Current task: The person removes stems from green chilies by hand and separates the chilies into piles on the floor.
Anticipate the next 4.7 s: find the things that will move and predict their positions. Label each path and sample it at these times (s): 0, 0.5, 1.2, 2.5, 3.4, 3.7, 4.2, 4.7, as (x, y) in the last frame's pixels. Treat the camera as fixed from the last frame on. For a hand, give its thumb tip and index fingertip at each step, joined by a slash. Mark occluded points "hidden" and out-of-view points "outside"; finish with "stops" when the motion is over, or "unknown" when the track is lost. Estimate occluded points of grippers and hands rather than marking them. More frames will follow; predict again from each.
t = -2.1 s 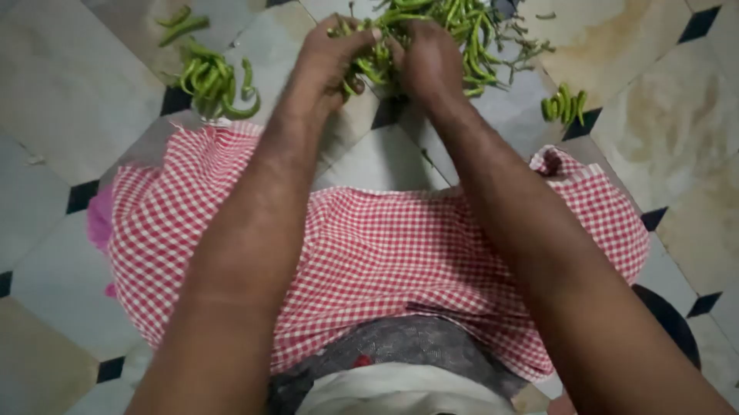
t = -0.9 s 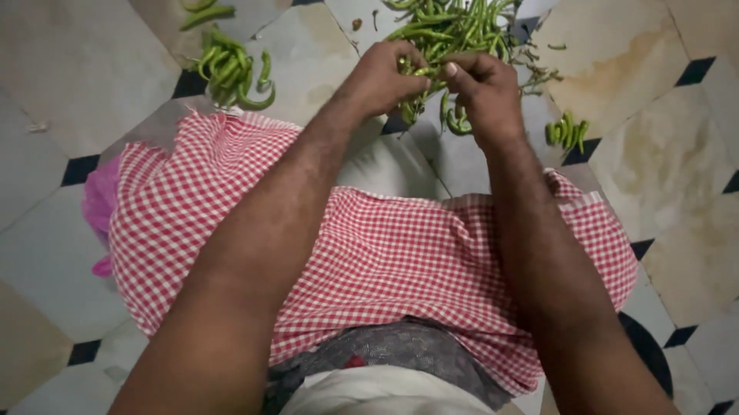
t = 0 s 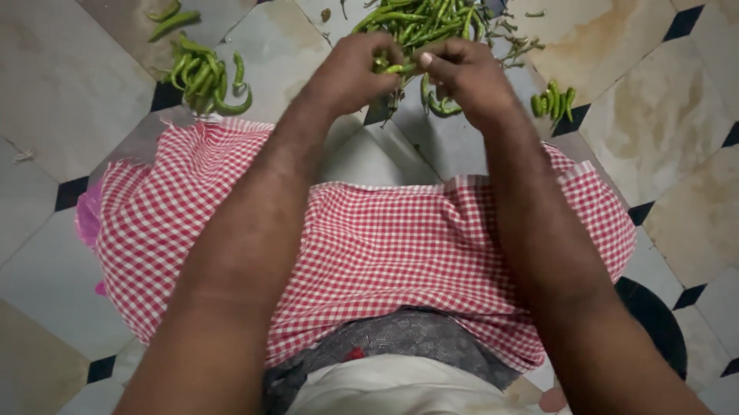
bunch of green chilies: (390, 71) (387, 85) (357, 65) (366, 61) (348, 69) (364, 82) (370, 81) (345, 66)
left hand: (396, 82)/(396, 61) (397, 82)/(393, 67) (367, 26)/(361, 29) (389, 51)/(372, 38) (365, 49)/(356, 39) (377, 97)/(372, 71) (395, 82)/(389, 65) (362, 30)/(359, 32)
right hand: (426, 59)/(420, 61) (416, 62)/(418, 60) (487, 53)/(492, 47) (433, 46)/(438, 41) (383, 101)/(377, 95) (384, 95)/(387, 87) (405, 71)/(405, 78) (492, 29)/(500, 25)

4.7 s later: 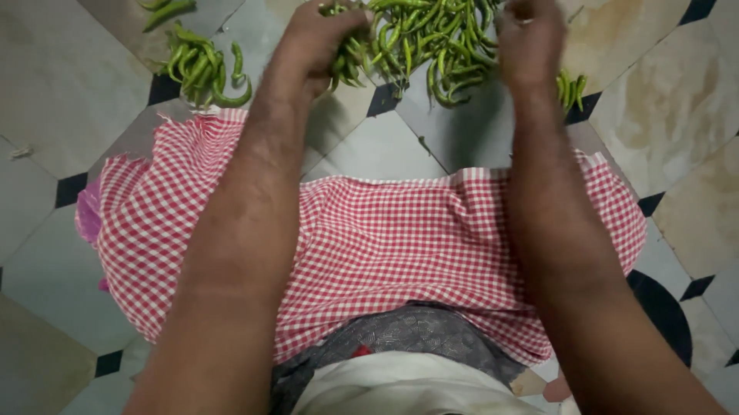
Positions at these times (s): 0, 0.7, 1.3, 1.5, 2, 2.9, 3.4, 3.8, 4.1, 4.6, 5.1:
bunch of green chilies: (349, 52) (349, 60) (361, 46) (366, 55) (382, 69) (375, 76) (356, 50) (356, 52) (356, 62) (368, 58) (382, 73)
left hand: (367, 13)/(363, 15) (362, 15)/(358, 21) (365, 13)/(359, 8) (379, 30)/(373, 17) (400, 58)/(399, 40) (396, 56)/(393, 51) (369, 10)/(368, 8) (371, 13)/(372, 18) (374, 28)/(370, 26) (382, 44)/(375, 23) (401, 64)/(389, 38)
right hand: (504, 10)/(513, 5) (428, 25)/(430, 13) (391, 61)/(397, 56) (398, 39)/(402, 33) (404, 41)/(409, 41) (404, 46)/(412, 43) (483, 11)/(489, 3) (403, 63)/(418, 58) (408, 53)/(415, 57) (395, 59)/(399, 55) (405, 44)/(410, 49)

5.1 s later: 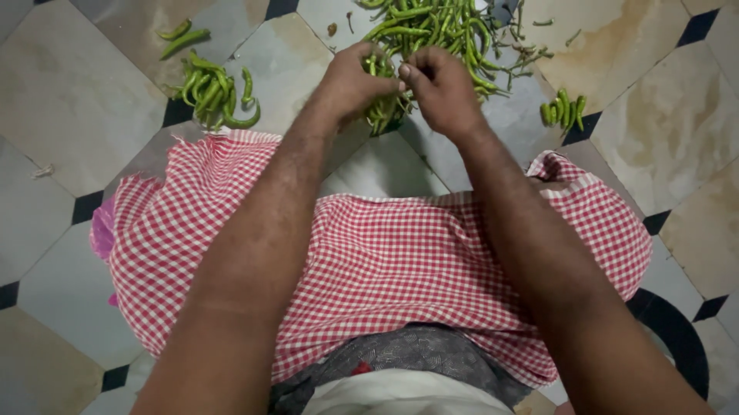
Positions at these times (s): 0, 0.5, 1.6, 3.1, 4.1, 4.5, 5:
bunch of green chilies: (382, 95) (376, 102) (192, 74) hidden hidden hidden hidden
bunch of green chilies: hidden hidden hidden (401, 96) (399, 128) (399, 109) (396, 109)
left hand: (400, 86)/(388, 62) (393, 81)/(387, 68) (206, 87)/(188, 55) (412, 110)/(408, 88) (408, 108)/(405, 118) (409, 87)/(403, 101) (400, 87)/(401, 102)
right hand: (404, 68)/(409, 72) (403, 73)/(409, 70) (461, 55)/(469, 50) (421, 97)/(424, 105) (429, 109)/(423, 118) (417, 91)/(424, 94) (417, 95)/(415, 102)

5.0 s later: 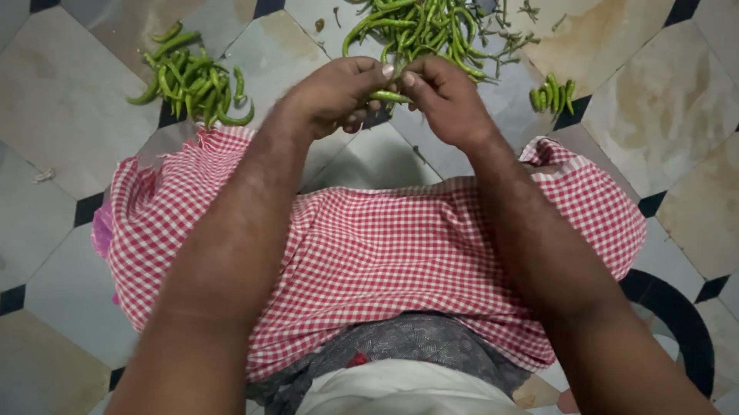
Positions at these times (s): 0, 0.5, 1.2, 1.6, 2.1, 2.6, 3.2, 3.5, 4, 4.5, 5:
bunch of green chilies: (387, 93) (381, 114) (371, 110) (372, 122) (383, 74) (378, 77) (371, 66) (378, 64) (356, 51) (354, 50) (358, 58)
left hand: (389, 70)/(391, 87) (391, 91)/(383, 101) (388, 81)/(385, 108) (387, 100)/(381, 117) (381, 59)/(366, 74) (397, 86)/(379, 90) (400, 84)/(385, 78) (407, 77)/(389, 68) (380, 60)/(369, 55) (381, 56)/(376, 63) (384, 60)/(382, 59)
right hand: (407, 78)/(405, 86) (413, 97)/(405, 108) (399, 88)/(398, 91) (404, 103)/(399, 121) (450, 51)/(450, 36) (401, 84)/(400, 96) (408, 75)/(403, 87) (415, 66)/(418, 66) (491, 55)/(504, 47) (433, 77)/(441, 74) (391, 84)/(407, 78)

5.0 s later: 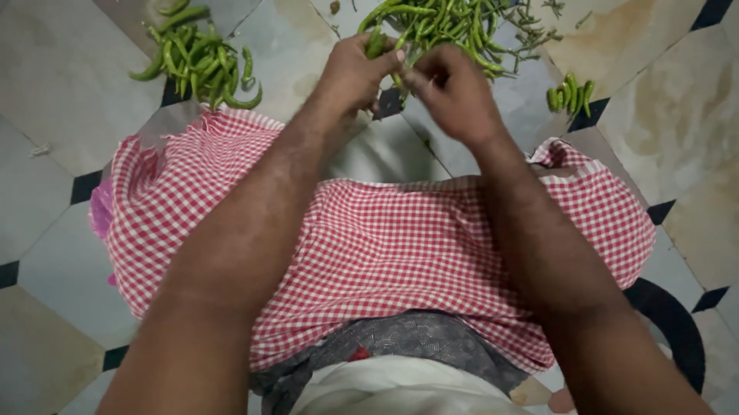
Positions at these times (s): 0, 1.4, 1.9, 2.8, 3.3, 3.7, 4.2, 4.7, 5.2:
bunch of green chilies: (376, 48) (364, 30) (362, 36) (390, 52) (390, 52) (365, 31) (352, 34) (357, 25) (393, 46)
left hand: (403, 52)/(401, 51) (377, 33)/(377, 38) (381, 37)/(381, 39) (408, 64)/(398, 46) (406, 70)/(404, 58) (387, 41)/(382, 40) (369, 28)/(367, 32) (382, 29)/(367, 28) (412, 63)/(395, 39)
right hand: (409, 77)/(425, 72) (519, 35)/(527, 15) (428, 77)/(427, 71) (423, 52)/(425, 38) (428, 55)/(425, 61) (519, 10)/outside (435, 58)/(430, 50) (390, 93)/(391, 86) (426, 40)/(423, 40)

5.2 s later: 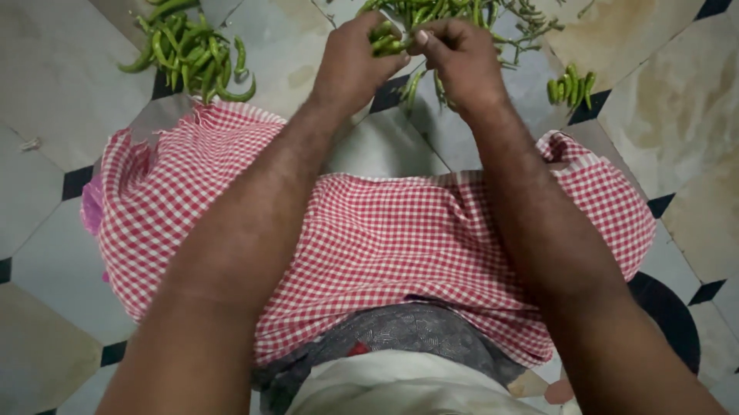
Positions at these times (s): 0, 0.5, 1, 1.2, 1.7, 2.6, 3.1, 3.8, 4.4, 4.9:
bunch of green chilies: (387, 40) (390, 42) (392, 37) (378, 28) (358, 45) (386, 38) (390, 43) (358, 48) (364, 36) (384, 33)
left hand: (406, 58)/(389, 33) (412, 62)/(402, 41) (417, 68)/(407, 50) (407, 50)/(398, 39) (380, 16)/(371, 25) (408, 63)/(392, 36) (407, 65)/(403, 41) (372, 15)/(366, 18) (390, 39)/(379, 27) (416, 44)/(395, 29)
right hand: (420, 35)/(417, 35) (422, 41)/(418, 44) (441, 41)/(432, 47) (446, 18)/(444, 32) (426, 80)/(421, 67) (417, 42)/(416, 42) (436, 31)/(426, 38) (483, 43)/(491, 36) (457, 47)/(459, 42) (420, 40)/(416, 34)

